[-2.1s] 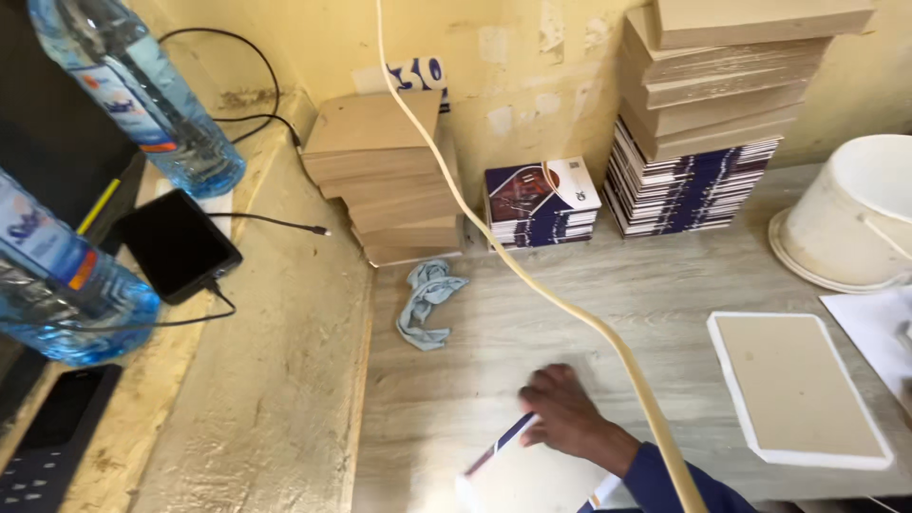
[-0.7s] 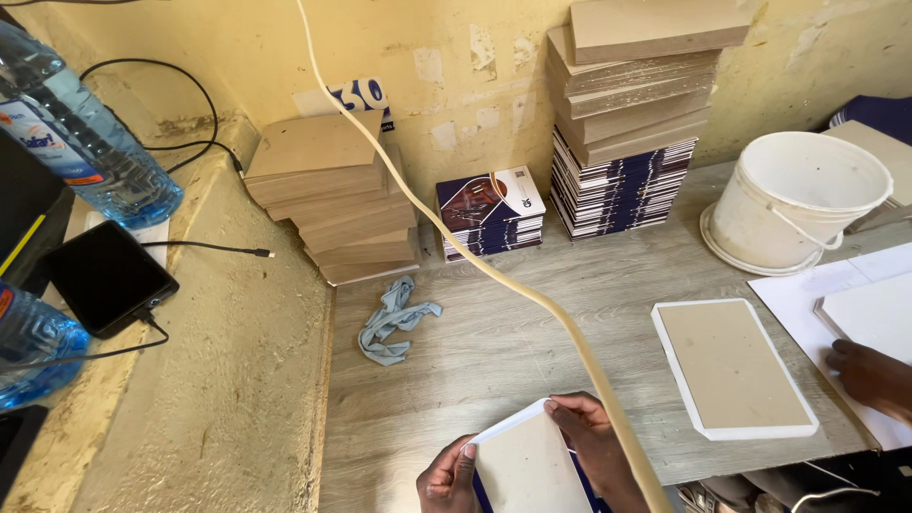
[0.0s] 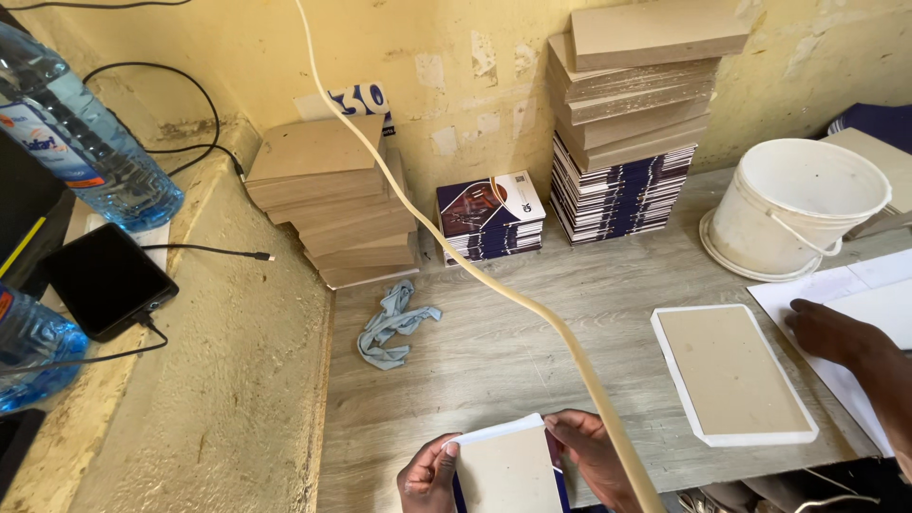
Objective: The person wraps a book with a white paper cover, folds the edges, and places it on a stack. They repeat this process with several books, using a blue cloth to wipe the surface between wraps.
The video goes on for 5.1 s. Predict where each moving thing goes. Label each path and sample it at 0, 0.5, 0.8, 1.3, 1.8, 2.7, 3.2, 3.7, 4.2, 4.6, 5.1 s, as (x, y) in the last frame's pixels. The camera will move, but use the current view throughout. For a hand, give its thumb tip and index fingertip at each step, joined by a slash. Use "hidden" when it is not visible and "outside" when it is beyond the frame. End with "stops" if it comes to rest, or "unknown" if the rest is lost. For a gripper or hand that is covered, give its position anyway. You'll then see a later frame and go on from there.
cardboard book cover with navy and white paper wrap: (510, 479) (527, 474) (526, 469) (527, 473) (497, 447) (492, 450) (494, 454) (502, 472) (559, 451) (499, 201) (499, 203)
light blue cloth: (392, 323) (392, 323) (392, 323) (392, 323) (392, 323) (404, 338) (454, 351) (402, 361) (396, 354) stops
left hand: (457, 450)/(461, 444) (474, 465)/(484, 445) (467, 430)/(462, 413) (471, 440)/(479, 444) (438, 397)/(452, 399) (473, 427)/(462, 401) (465, 426)/(461, 416) (474, 440)/(464, 432) (456, 452)/(464, 440) (442, 456)/(445, 451) (588, 471)/(582, 479)
right hand: (550, 429)/(551, 450) (568, 418)/(566, 427) (563, 411)/(564, 425) (570, 415)/(584, 433) (504, 380)/(513, 387) (420, 376)/(438, 376) (492, 401)/(496, 401) (419, 409)/(418, 384) (612, 440)/(600, 455) (497, 218)/(502, 233) (637, 455)/(630, 487)

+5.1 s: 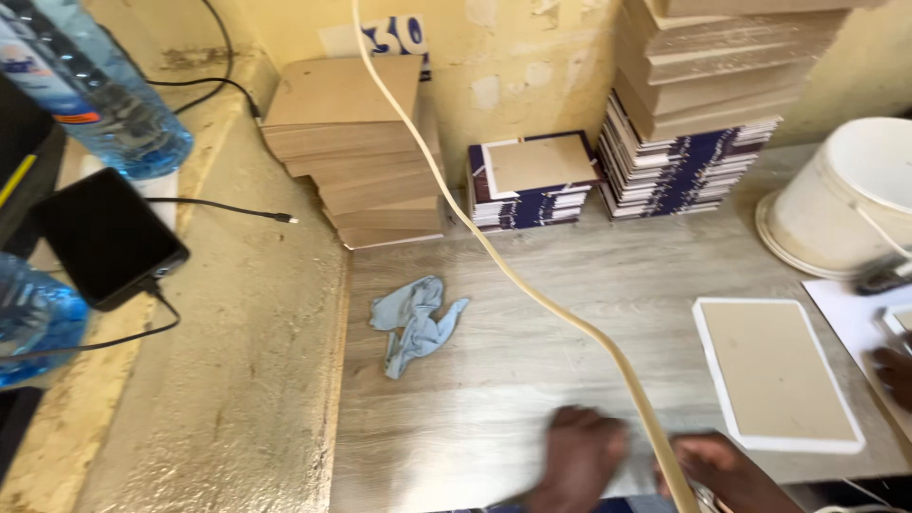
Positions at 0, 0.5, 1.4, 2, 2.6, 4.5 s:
cardboard book cover with navy and white paper wrap: (774, 372) (779, 372) (536, 471) (526, 415) (523, 420) (552, 461)
left hand: (615, 458)/(609, 465) (761, 448)/(767, 459) (493, 485)/(482, 453) (493, 400)/(498, 372) (506, 400)/(500, 365) outside/(533, 486)
right hand: (670, 446)/(657, 476) (864, 474)/outside (581, 452)/(583, 426) (497, 400)/(501, 371) (517, 406)/(546, 368) (580, 425)/(564, 359)

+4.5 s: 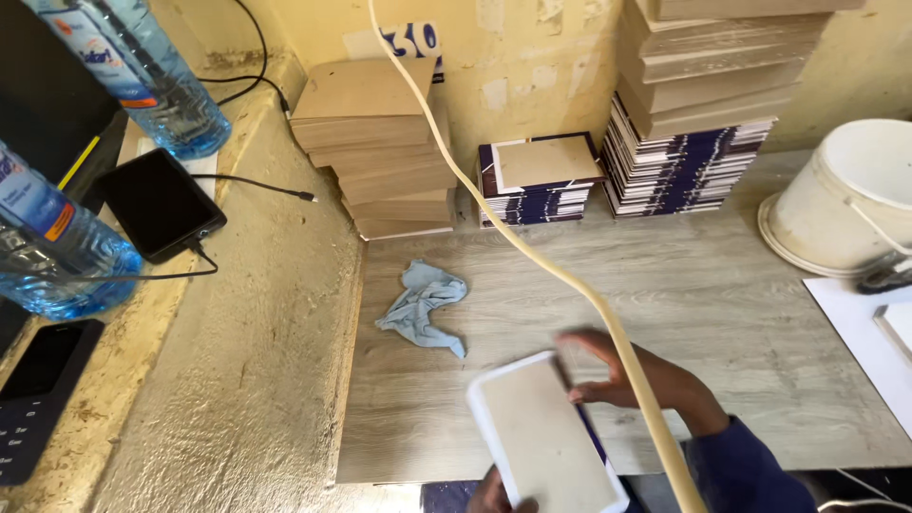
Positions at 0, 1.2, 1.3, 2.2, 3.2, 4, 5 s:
cardboard book cover with navy and white paper wrap: (546, 442) (524, 412) (522, 412) (529, 418) (532, 478) (542, 454) (542, 441)
light blue cloth: (423, 305) (423, 305) (423, 305) (498, 325) (407, 293) stops
left hand: (538, 504)/(527, 466) (500, 398)/(501, 366) (501, 394)/(500, 366) (503, 400)/(503, 373) unknown
right hand: (571, 403)/(559, 344) (514, 411)/(513, 391) (514, 419)/(536, 374) (551, 378)/(554, 389) (532, 413)/(545, 422) (568, 391)/(565, 378) (588, 377)/(584, 384)

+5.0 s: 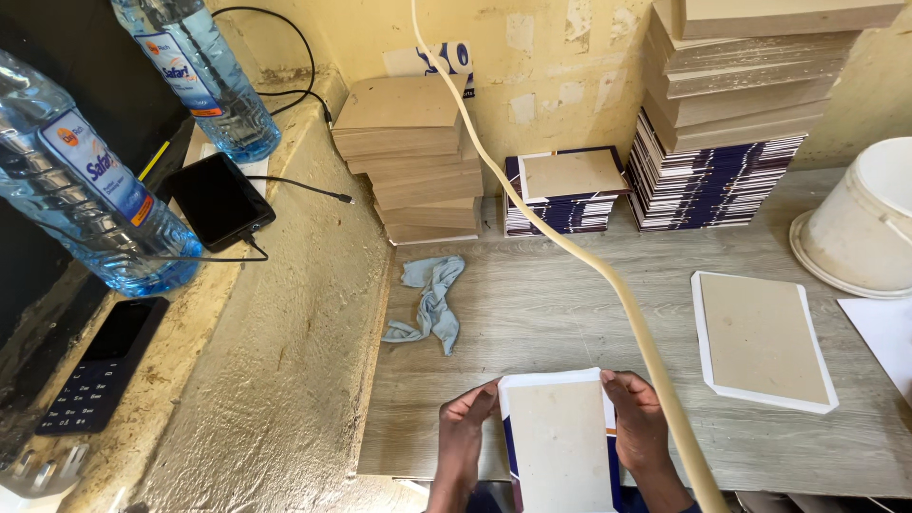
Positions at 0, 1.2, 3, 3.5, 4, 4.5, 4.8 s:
cardboard book cover with navy and white paper wrap: (559, 445) (530, 430) (534, 465) (543, 436) (550, 448) (543, 452) (541, 440)
left hand: (496, 395)/(505, 383) (499, 403)/(498, 361) (545, 493)/(542, 496) (486, 403)/(487, 435) (492, 413)/(502, 413) (488, 409)/(488, 408) (481, 403)/(493, 415)
right hand: (607, 384)/(603, 392) (533, 392)/(536, 385) (557, 458)/(570, 425) (587, 377)/(597, 409) (570, 386)/(574, 380) (573, 384)/(583, 408) (583, 383)/(583, 401)

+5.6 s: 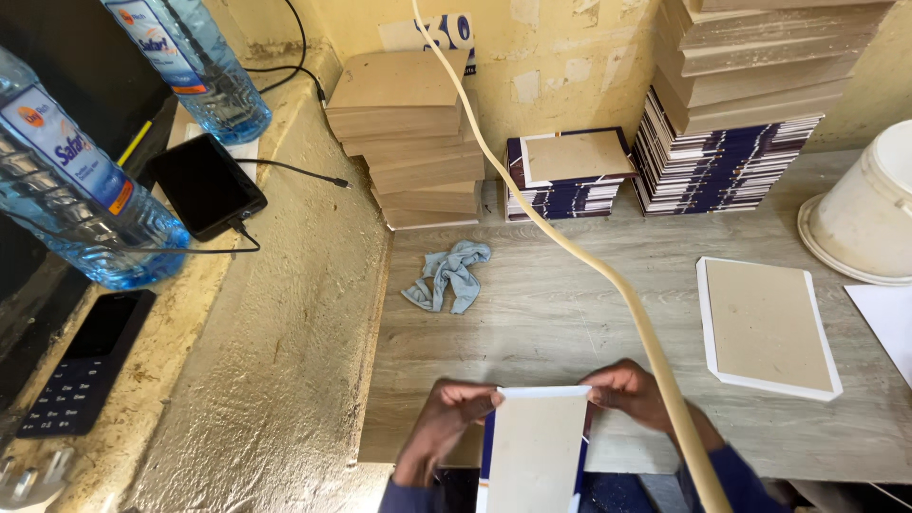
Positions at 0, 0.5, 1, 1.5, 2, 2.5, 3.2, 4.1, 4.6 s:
cardboard book cover with navy and white paper wrap: (536, 455) (518, 424) (525, 412) (524, 417) (519, 425) (587, 422) (582, 155) (565, 159) (565, 159)
light blue cloth: (449, 275) (449, 275) (446, 273) (496, 300) (463, 302) stops
left hand: (501, 408)/(507, 405) (482, 366)/(486, 364) (510, 380)/(503, 358) (508, 378)/(502, 360) (493, 405)/(490, 385) (525, 402)/(526, 384) (513, 333)/(521, 332) (589, 230)/(580, 218) (748, 397)/(750, 402)
right hand: (591, 403)/(574, 417) (525, 387)/(533, 365) (458, 317)/(447, 313) (544, 368)/(543, 374) (474, 377)/(478, 359) unknown

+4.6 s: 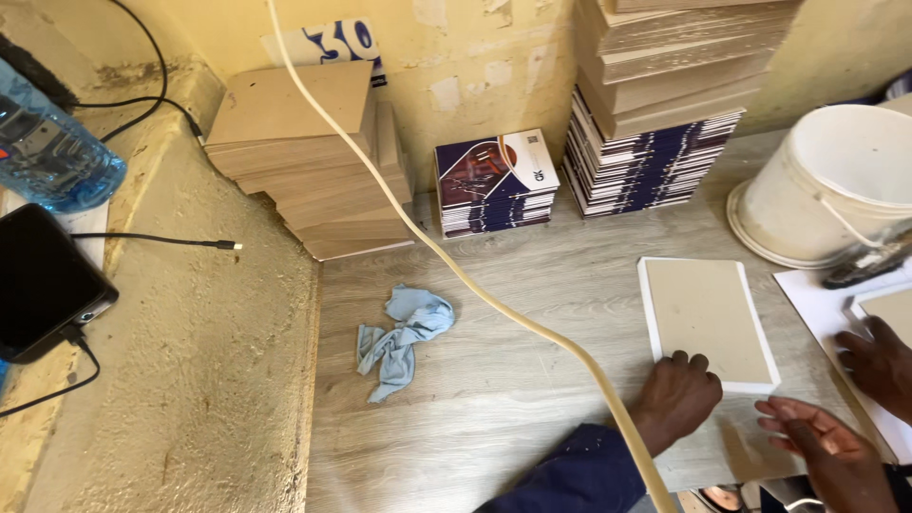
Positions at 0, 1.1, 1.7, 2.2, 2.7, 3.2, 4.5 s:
cardboard book cover with navy and white paper wrap: (707, 323) (508, 474) (501, 432) (496, 432) (497, 429) (503, 432) (497, 427)
light blue cloth: (403, 336) (403, 336) (403, 336) (403, 336) (394, 338) (449, 346) (378, 360)
left hand: (697, 396)/(699, 401) (453, 454)/(435, 453) (460, 417)/(465, 391) (474, 421)/(468, 386) (478, 420)/(474, 382) (475, 423)/(473, 390) (491, 430)/(482, 427)
right hand: (786, 417)/(770, 412) (522, 414)/(550, 420) (474, 402)/(478, 386) (488, 420)/(496, 374) (435, 346)/(412, 338) (516, 380)/(507, 393) (424, 397)/(418, 402)

